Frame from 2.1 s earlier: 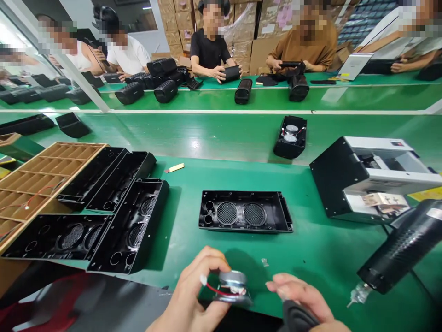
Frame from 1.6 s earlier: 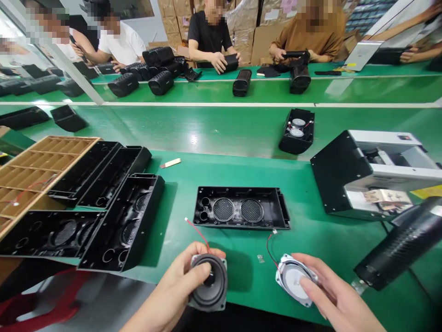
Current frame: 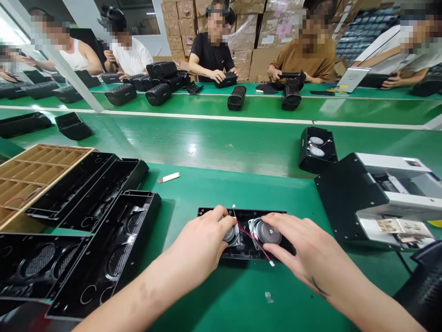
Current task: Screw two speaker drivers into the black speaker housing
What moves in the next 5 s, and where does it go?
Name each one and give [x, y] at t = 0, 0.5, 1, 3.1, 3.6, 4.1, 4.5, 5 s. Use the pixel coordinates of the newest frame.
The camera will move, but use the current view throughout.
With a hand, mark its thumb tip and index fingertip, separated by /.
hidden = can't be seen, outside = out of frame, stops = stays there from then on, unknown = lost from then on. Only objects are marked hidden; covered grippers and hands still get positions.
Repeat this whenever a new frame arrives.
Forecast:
round speaker driver with red lead: [230, 232] [228, 234] [229, 235] hidden hidden hidden [269, 241] [269, 241]
round speaker driver with red lead: [267, 231] [261, 234] [261, 233] [301, 255] stops
black electric screwdriver: [425, 290] [425, 290] [425, 290] [425, 290] outside hidden hidden hidden
black speaker housing: [243, 235] [243, 235] [243, 235] [246, 232] [249, 235] [282, 249] stops
left hand: [218, 241]/[235, 230] [222, 243]/[232, 235] [223, 244]/[232, 234] [259, 288]/[268, 231] [245, 256]/[269, 233] [275, 266]/[306, 251] [274, 262]/[306, 254] [275, 264]/[306, 255]
right hand: [268, 238]/[263, 222] [264, 243]/[255, 228] [264, 237]/[258, 226] unknown

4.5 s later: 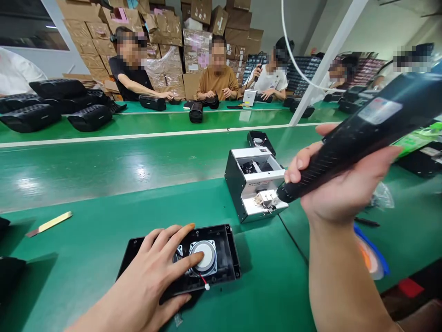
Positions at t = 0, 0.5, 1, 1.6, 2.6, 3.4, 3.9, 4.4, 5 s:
black electric screwdriver: [363, 134] [340, 158] [288, 164] [233, 170] [226, 178] [306, 164] hidden hidden [172, 206]
black speaker housing: [181, 261] [182, 262] [184, 263] [185, 262] [185, 261] [182, 265] [183, 265] [188, 267] [190, 268]
left hand: [178, 280]/[203, 256] [179, 282]/[204, 257] [184, 291]/[205, 259] [186, 287]/[204, 258] [187, 287]/[205, 258] [167, 284]/[197, 251] [164, 297]/[198, 262] [175, 307]/[197, 262] [176, 308]/[196, 263]
right hand: [427, 134]/[318, 132] [394, 156]/[303, 145] unknown

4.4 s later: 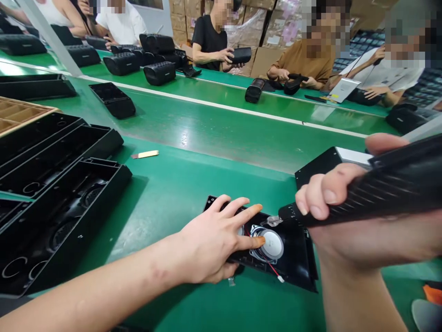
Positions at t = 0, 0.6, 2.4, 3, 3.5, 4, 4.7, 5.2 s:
black electric screwdriver: hidden [331, 181] outside outside outside [378, 149] [364, 152] [355, 156]
left hand: [236, 267]/[266, 243] [237, 269]/[264, 242] [228, 231]/[234, 216] [229, 235]/[243, 221] [226, 242]/[242, 224] [231, 244]/[244, 225] stops

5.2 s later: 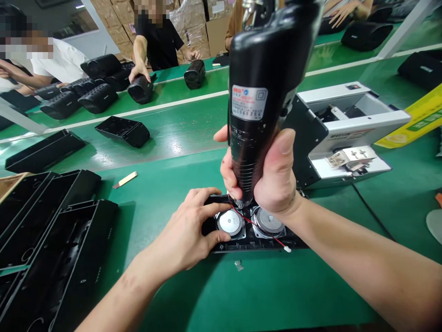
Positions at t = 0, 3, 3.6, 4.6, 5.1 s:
black electric screwdriver: [259, 106] hidden [212, 132] [196, 143] [248, 86]
black speaker housing: [251, 225] [256, 234] [251, 233] [250, 232] [256, 233]
left hand: [226, 235]/[234, 210] [227, 264]/[238, 231] [232, 265]/[238, 228] [230, 261]/[237, 223] [222, 259]/[237, 228]

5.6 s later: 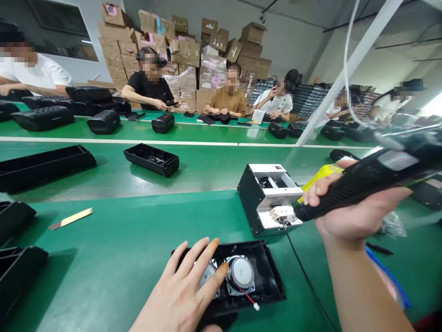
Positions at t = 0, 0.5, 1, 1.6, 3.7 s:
black electric screwdriver: [373, 175] [395, 195] [358, 261] [327, 257] [389, 178]
left hand: [215, 317]/[227, 266] [255, 310]/[243, 301] [228, 291]/[248, 285] [233, 297]/[250, 290] [235, 292]/[242, 281]
right hand: [417, 183]/[338, 166] outside/[354, 169] outside/[344, 212] [408, 273]/[309, 224] outside/[354, 163]

